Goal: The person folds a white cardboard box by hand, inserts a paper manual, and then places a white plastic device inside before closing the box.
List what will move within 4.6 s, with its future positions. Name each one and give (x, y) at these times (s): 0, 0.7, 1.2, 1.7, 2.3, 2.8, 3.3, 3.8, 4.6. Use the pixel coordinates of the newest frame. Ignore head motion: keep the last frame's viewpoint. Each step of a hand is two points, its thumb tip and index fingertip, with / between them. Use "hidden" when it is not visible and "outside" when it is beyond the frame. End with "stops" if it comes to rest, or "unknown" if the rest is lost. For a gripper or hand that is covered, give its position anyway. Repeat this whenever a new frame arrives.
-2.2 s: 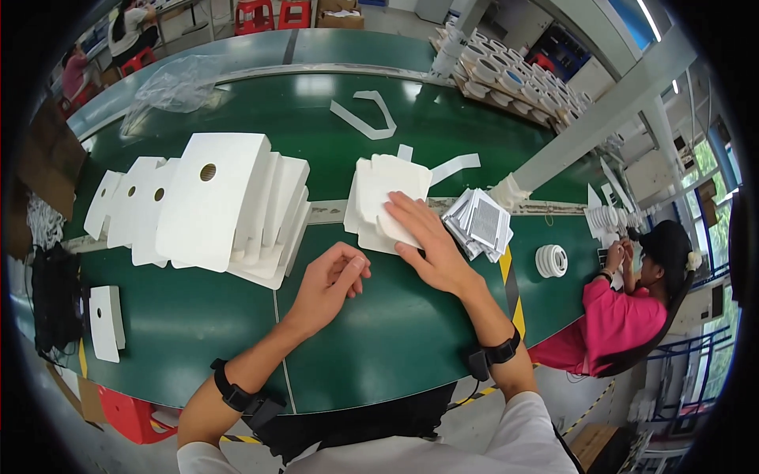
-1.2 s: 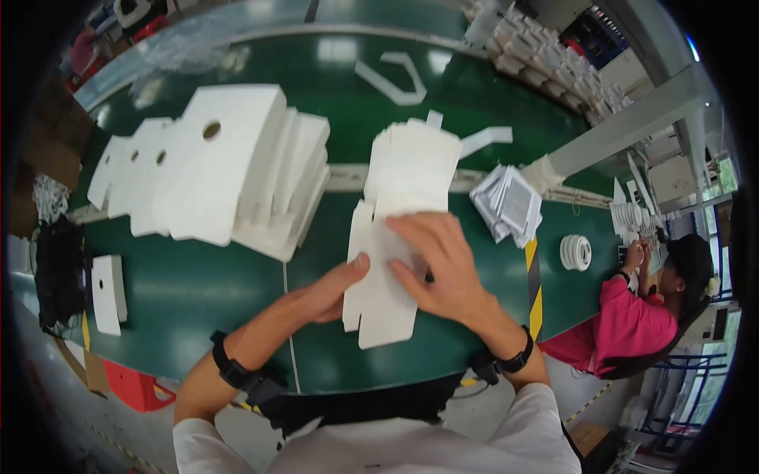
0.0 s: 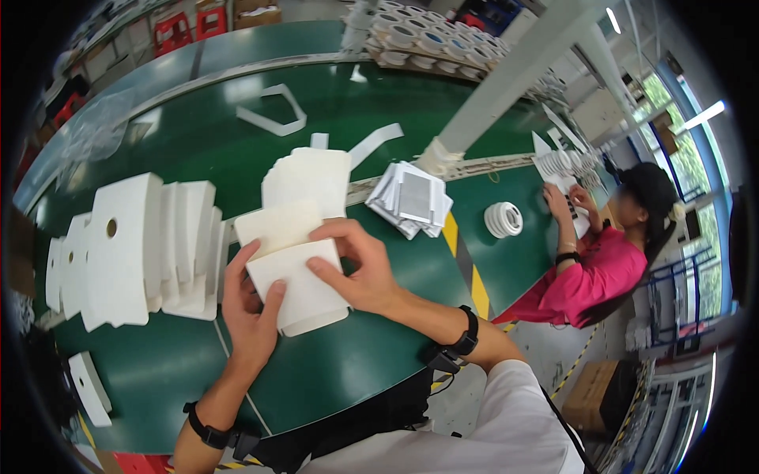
white cardboard box: (293, 273) (285, 284) (308, 257) (284, 246) (283, 266) (283, 269) (279, 268) (279, 250) (293, 256)
left hand: (279, 283)/(251, 244) (257, 279)/(252, 260) (249, 277)/(250, 282) (277, 266)/(283, 252) (286, 279)/(287, 256) (287, 279)/(290, 258) (288, 277)/(288, 255) (281, 280)/(270, 252) (299, 281)/(284, 258)
right hand: (316, 262)/(320, 232) (303, 268)/(308, 248) (335, 235)/(336, 219) (327, 248)/(331, 230) (320, 258)/(311, 206) (317, 265)/(309, 204) (308, 277)/(305, 207) (342, 236)/(346, 190) (421, 200)/(423, 184)

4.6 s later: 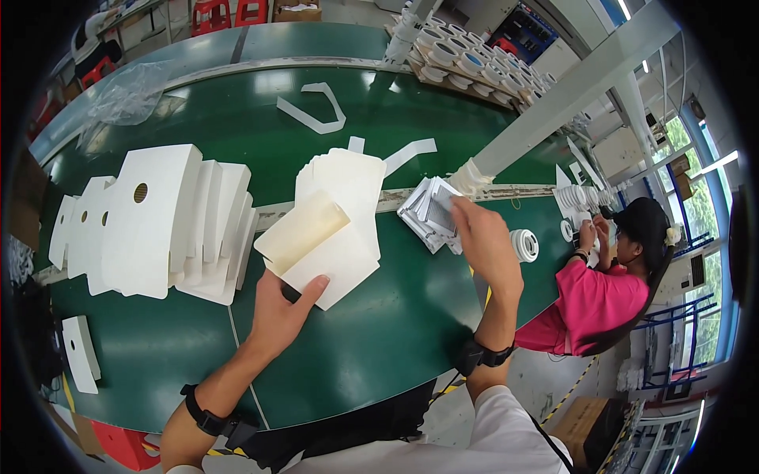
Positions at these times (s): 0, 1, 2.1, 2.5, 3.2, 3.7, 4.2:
white cardboard box: (320, 251) (320, 263) (317, 255) (330, 270) (327, 263) (313, 272) (306, 272)
folded paper manual: (444, 207) (434, 265) (345, 310) (344, 303) (350, 286) (359, 287) hidden
folded paper manual: hidden (441, 267) (348, 334) stops
left hand: (323, 277)/(310, 252) (323, 278)/(304, 257) (310, 278)/(294, 252) (309, 287)/(311, 260) (305, 284)/(306, 255) (310, 283)/(307, 255) (317, 282)/(310, 253)
right hand: (450, 216)/(454, 200) (433, 273)/(457, 265) (351, 343)/(343, 335) (353, 290)/(342, 280) (373, 295)/(364, 283) (381, 275)/(368, 269) (366, 278)/(370, 240)

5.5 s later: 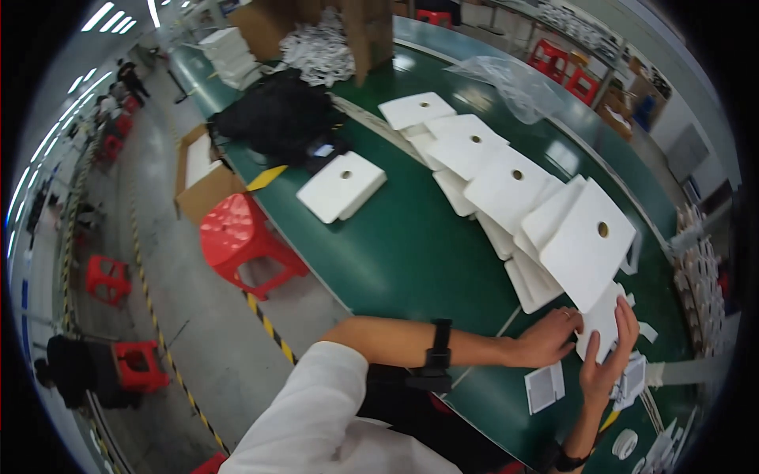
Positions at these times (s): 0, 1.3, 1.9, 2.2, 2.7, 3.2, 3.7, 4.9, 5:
white cardboard box: (601, 322) (600, 319) (587, 343) (564, 353) (561, 354) (557, 354) (553, 353) (550, 340) (549, 341)
left hand: (568, 342)/(575, 329) (565, 345)/(578, 328) (565, 364)/(610, 322) (553, 391)/(605, 341) (556, 393)/(595, 351) (551, 394)/(589, 357) (543, 395)/(587, 357) outside outside
right hand: (598, 334)/(614, 308) (592, 359)/(595, 343) (615, 369)/(613, 358) (596, 365)/(596, 352) (583, 364)/(592, 348) (577, 366)/(589, 347) (573, 360)/(586, 343) stops

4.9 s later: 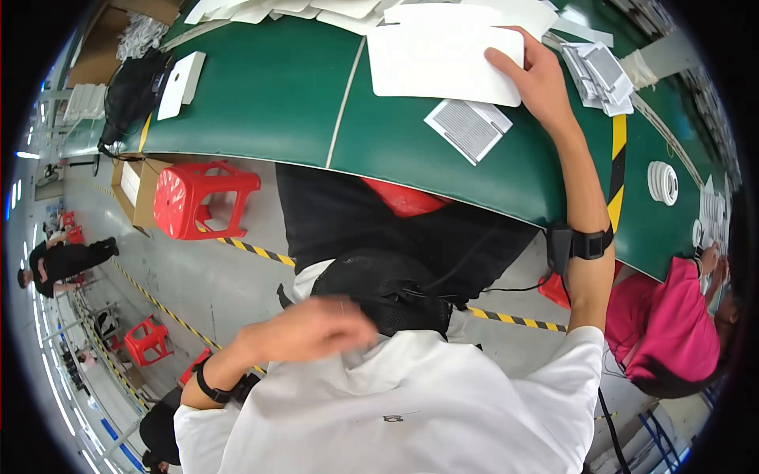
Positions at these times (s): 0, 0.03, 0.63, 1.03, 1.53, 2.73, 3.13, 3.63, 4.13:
white cardboard box: (445, 57) (444, 58) (444, 53) (466, 56) (520, 72) (498, 101) (502, 107) stops
left hand: (351, 382)/(367, 377) (358, 358)/(372, 349) (365, 324)/(375, 308) (495, 131)/(527, 37) (512, 121)/(511, 30) (508, 79)/(534, 92) (518, 86)/(538, 97) (519, 86)/(544, 99) (518, 75)/(538, 95)
right hand: (492, 56)/(493, 38) (491, 56)/(492, 38) (490, 55)/(495, 33) (521, 69)/(521, 48) (568, 80)/(555, 61) (520, 104)/(525, 92) (524, 103)/(528, 88) (531, 101)/(536, 97) (529, 103)/(538, 100)

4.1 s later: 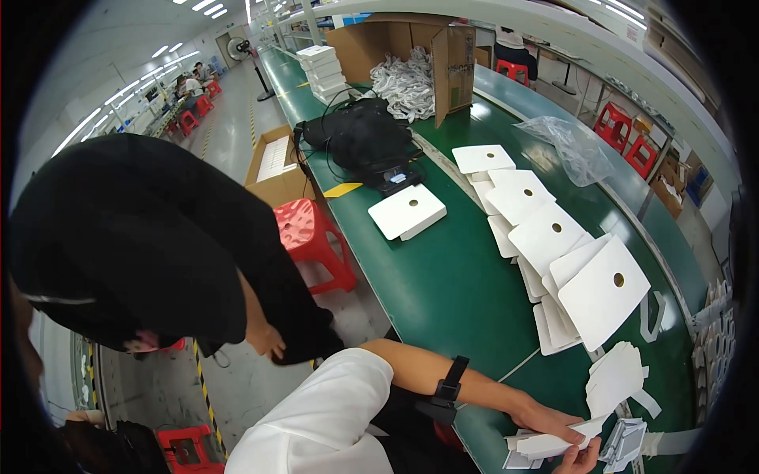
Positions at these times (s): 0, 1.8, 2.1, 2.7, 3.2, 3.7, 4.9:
white cardboard box: (560, 438) hidden hidden (579, 375) (549, 395) (553, 395) (569, 391)
left hand: (579, 442)/(580, 444) (566, 336)/(573, 312) (572, 356)/(576, 328) (571, 358)/(580, 337) (572, 360)/(567, 349) (575, 356)/(584, 337) (573, 381)/(577, 375)
right hand: (571, 444)/(578, 441) (602, 380)/(609, 365) (594, 379)/(600, 367) (582, 382)/(597, 369) (582, 391)/(591, 383) (575, 393)/(585, 371) (600, 405)/(612, 380)

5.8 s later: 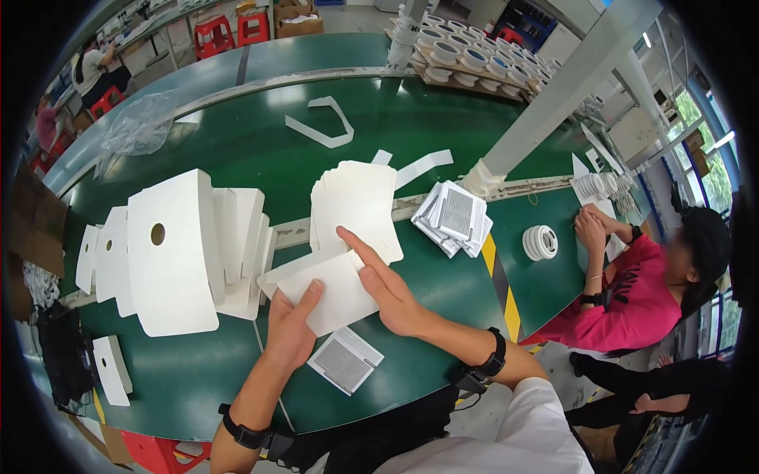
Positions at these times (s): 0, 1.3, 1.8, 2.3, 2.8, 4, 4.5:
white cardboard box: (324, 292) (323, 291) (325, 289) (325, 290) (288, 263) (349, 285) (339, 295)
folded paper manual: (345, 360) (345, 360) (345, 360) (345, 360) (345, 360) (368, 304) hidden
right hand: (359, 271)/(348, 224) (361, 276)/(343, 231) (356, 277)/(344, 228) (360, 277)/(354, 239) (350, 298)/(342, 249) (394, 289)/(387, 280) (517, 245)/(528, 234)

